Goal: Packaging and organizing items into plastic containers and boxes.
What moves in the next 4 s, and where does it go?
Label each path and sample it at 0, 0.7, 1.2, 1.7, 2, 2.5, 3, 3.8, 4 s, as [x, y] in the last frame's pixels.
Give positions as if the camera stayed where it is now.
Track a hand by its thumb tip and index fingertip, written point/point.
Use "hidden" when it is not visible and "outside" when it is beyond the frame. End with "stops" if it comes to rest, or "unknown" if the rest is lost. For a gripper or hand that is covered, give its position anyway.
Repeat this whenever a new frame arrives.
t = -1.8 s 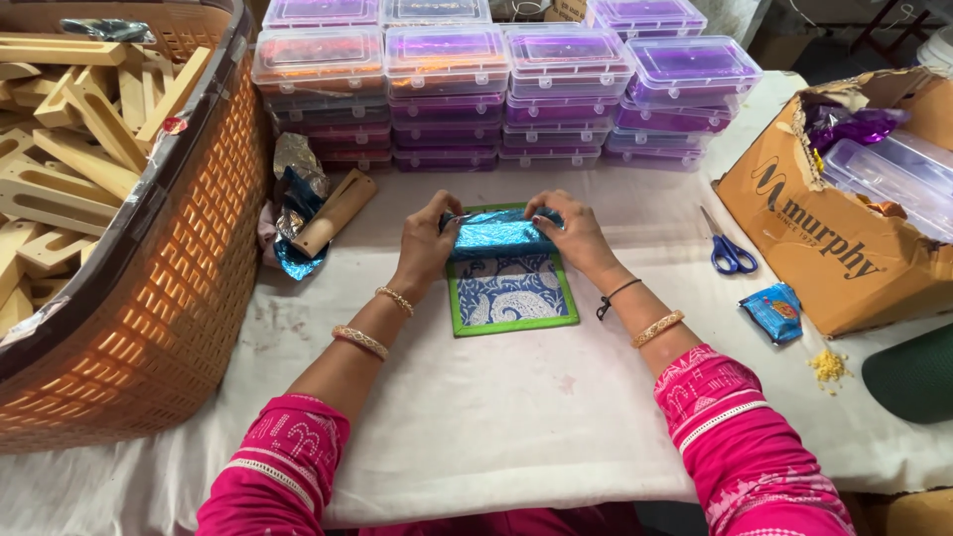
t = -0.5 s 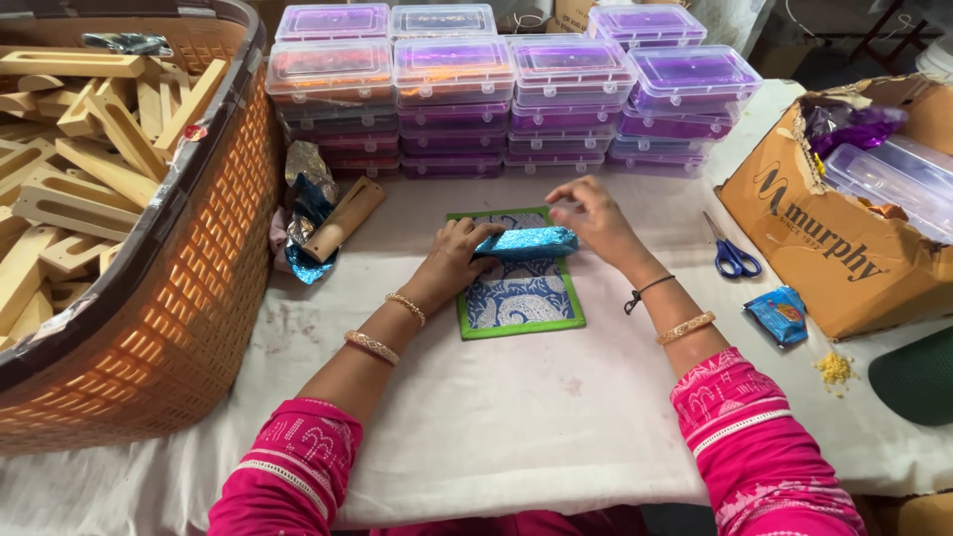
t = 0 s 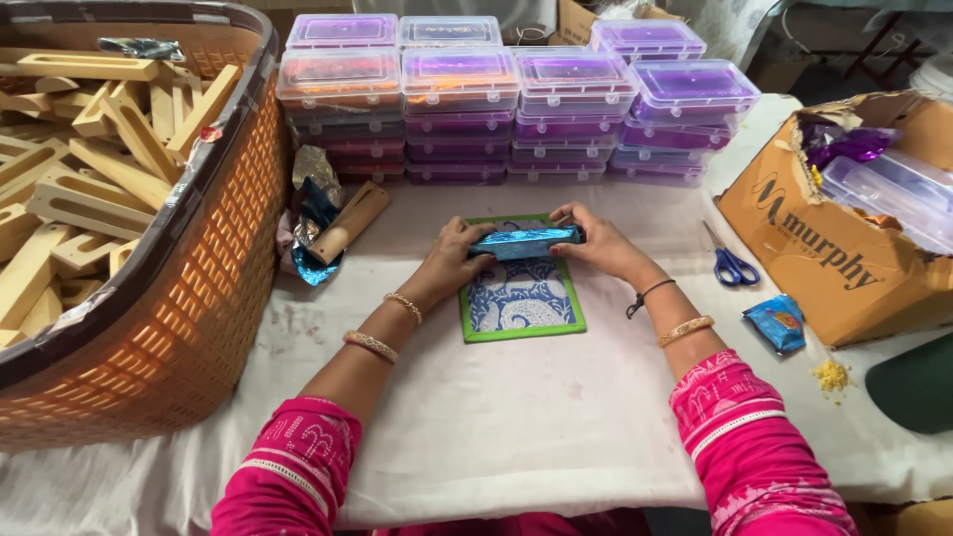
left hand: [495, 262]/[503, 228] [491, 227]/[465, 230] [479, 228]/[452, 212] [454, 218]/[433, 205] [452, 219]/[437, 203] [463, 215]/[443, 198] [464, 224]/[443, 210] [476, 233]/[455, 213] [474, 237]/[453, 217]
right hand: [551, 254]/[552, 220] [554, 215]/[567, 224] [574, 203]/[574, 203] [576, 223]/[588, 209] [583, 275]/[595, 247] [624, 392]/[656, 345] outside outside outside

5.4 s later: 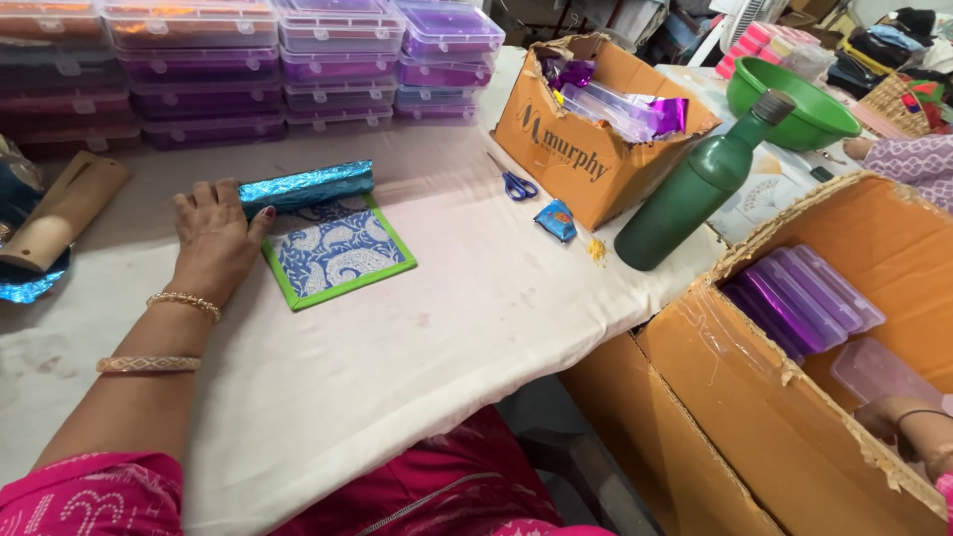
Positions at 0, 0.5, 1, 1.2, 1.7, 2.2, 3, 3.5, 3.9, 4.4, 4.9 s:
clear hinged plastic box: hidden hidden hidden hidden [916, 438] [916, 438] [909, 443] [906, 445] [920, 447] [863, 348] [814, 245]
plastic box of purple foil: hidden hidden hidden [853, 396] [846, 378] [786, 322] [786, 322] [786, 322] [786, 322] [786, 322] hidden
left hand: [272, 213]/[238, 188] [270, 217]/[234, 188] [272, 212]/[237, 187] [274, 210]/[241, 183] [263, 211]/[223, 188] [262, 217]/[220, 199] [255, 219]/[212, 205] [256, 219]/[211, 200] [265, 216]/[222, 193] [262, 200]/[223, 178] [255, 183]/[212, 146]

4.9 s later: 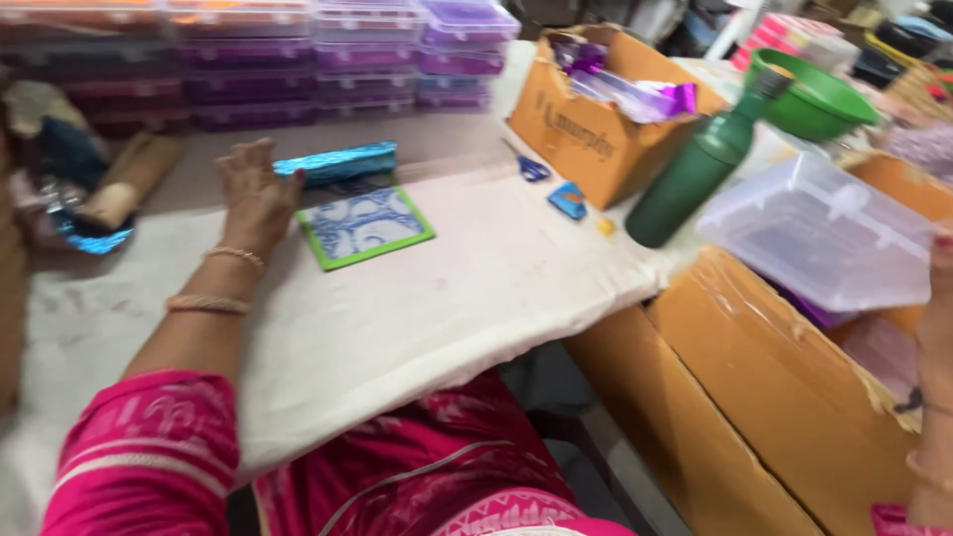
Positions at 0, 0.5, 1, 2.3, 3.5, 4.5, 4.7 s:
clear hinged plastic box: [819, 234] [413, 78] [349, 125] [368, 220] [368, 220] [354, 224] [371, 211]
pink cloth: hidden hidden hidden hidden hidden [380, 166] [341, 179]
left hand: [298, 177]/[264, 143] [350, 166]/[350, 148] [300, 138]/[310, 135] [102, 178]/[41, 132] [76, 113]/[56, 91] [343, 263]/[318, 181] [342, 263]/[319, 168]
right hand: [904, 242]/[896, 250] [495, 78]/[470, 101] [426, 93]/[386, 109] [389, 136]/[385, 157] [389, 133]/[388, 152] [334, 204]/[330, 190] [320, 229]/[312, 219]

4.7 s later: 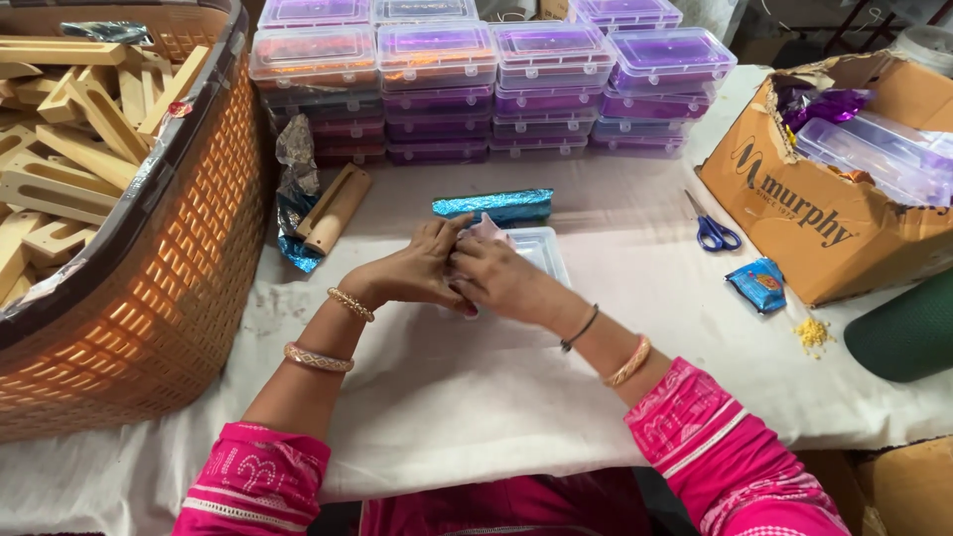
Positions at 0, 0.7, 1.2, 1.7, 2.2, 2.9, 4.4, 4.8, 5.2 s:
clear hinged plastic box: [514, 264] [503, 266] [509, 266] [505, 258] [507, 244] [511, 238] [507, 245] [506, 244] [497, 239]
pink cloth: [487, 232] [502, 264] [541, 227] [553, 202] [611, 154] [524, 192] [472, 206] [364, 215] [289, 222]
left hand: [470, 321]/[470, 215] [472, 315]/[473, 219] [466, 316]/[484, 229] [464, 243]/[467, 209] [450, 206]/[461, 225] [450, 204]/[466, 212] [485, 223]/[480, 216] [313, 201]/[306, 192] [404, 193]/[391, 174]
right hand: [456, 283]/[452, 269] [507, 313]/[472, 284] [526, 238]/[517, 223] [551, 209]/[534, 194] [582, 156]/[613, 136] [519, 208]/[513, 173] [531, 203]/[499, 202] [568, 169]/[577, 157] [541, 210]/[539, 202]

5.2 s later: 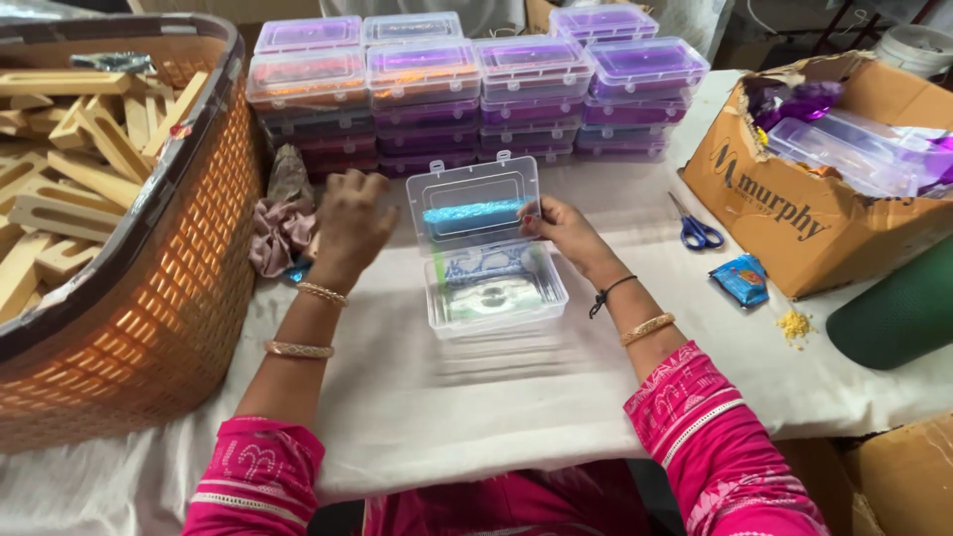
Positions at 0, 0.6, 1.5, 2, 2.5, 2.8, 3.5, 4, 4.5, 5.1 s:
folded blue foil stack: [474, 217] [494, 211] [496, 212] [426, 137] [532, 204] [523, 224] [512, 235] stops
clear hinged plastic box: [485, 249] [574, 206] [575, 214] [527, 217] [505, 213] stops
left hand: [392, 206]/[379, 189] [479, 237]/[466, 205] [476, 234]/[471, 212] [417, 174]/[411, 158] [508, 230]/[511, 210] [502, 248]/[499, 226] [490, 253]/[489, 230] [490, 249]/[490, 221] [486, 245]/[490, 220] [489, 233]/[484, 219]
right hand: [526, 218]/[523, 211] [615, 180]/[607, 182] [613, 184]/[606, 187] [568, 203]/[576, 189] [581, 185]/[571, 190] [586, 181]/[561, 192] [533, 218]/[543, 213] [527, 240]/[533, 224] [528, 234]/[532, 224] [531, 229]/[535, 219]

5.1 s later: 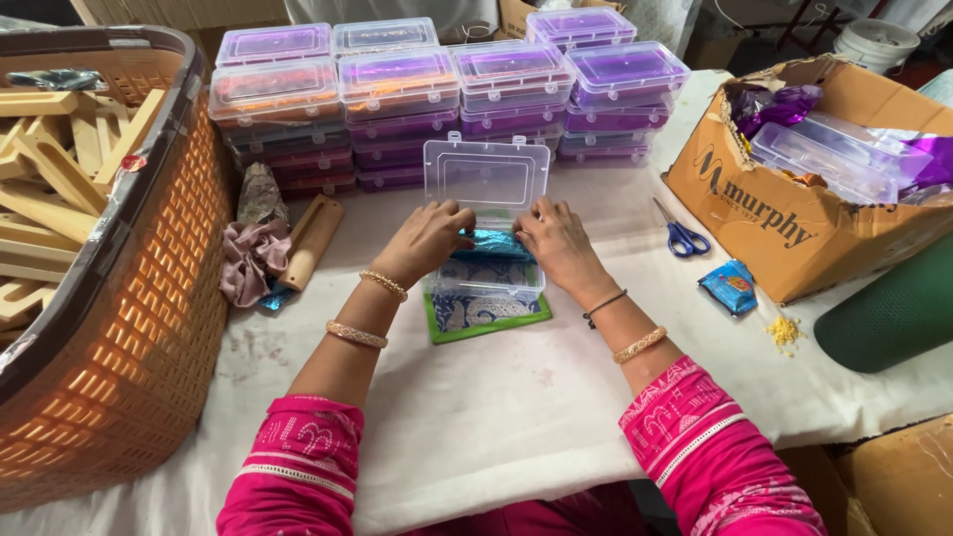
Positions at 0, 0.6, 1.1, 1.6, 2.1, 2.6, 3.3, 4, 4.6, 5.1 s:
folded blue foil stack: [493, 246] [490, 247] [491, 237] [453, 245] [573, 190] [605, 200] stops
clear hinged plastic box: [488, 222] [485, 221] [480, 234] [458, 256] [577, 198] [603, 207] stops
pink cloth: [255, 259] [255, 259] [255, 259] [255, 259] [255, 259] [255, 259] [278, 258] [526, 216] [531, 215] [541, 210]
slotted wooden blocks: [311, 241] [311, 241] [311, 241] [311, 241] [311, 241] [313, 229] [327, 265] [327, 265] [344, 253] [413, 247]
crumpled blue and silver foil: [261, 198] [261, 198] [261, 198] [261, 198] [261, 198] [261, 198] [261, 198] [261, 249] [272, 220] [417, 214]
left hand: [474, 246]/[467, 230] [455, 254]/[457, 222] [462, 246]/[455, 212] [322, 241]/[290, 242] [272, 222]/[265, 213] [331, 238]/[307, 232] [277, 247]/[249, 233] [364, 210]/[352, 205] [361, 243]/[343, 225] [443, 236]/[438, 222]
right hand: [517, 240]/[520, 228] [532, 212]/[549, 178] [516, 223]/[531, 191] [461, 297]/[456, 245] [569, 230]/[567, 200] [510, 234]/[524, 204] [485, 247]/[493, 223] [530, 208]/[527, 192] [542, 201]/[535, 195] [551, 193]/[544, 200]

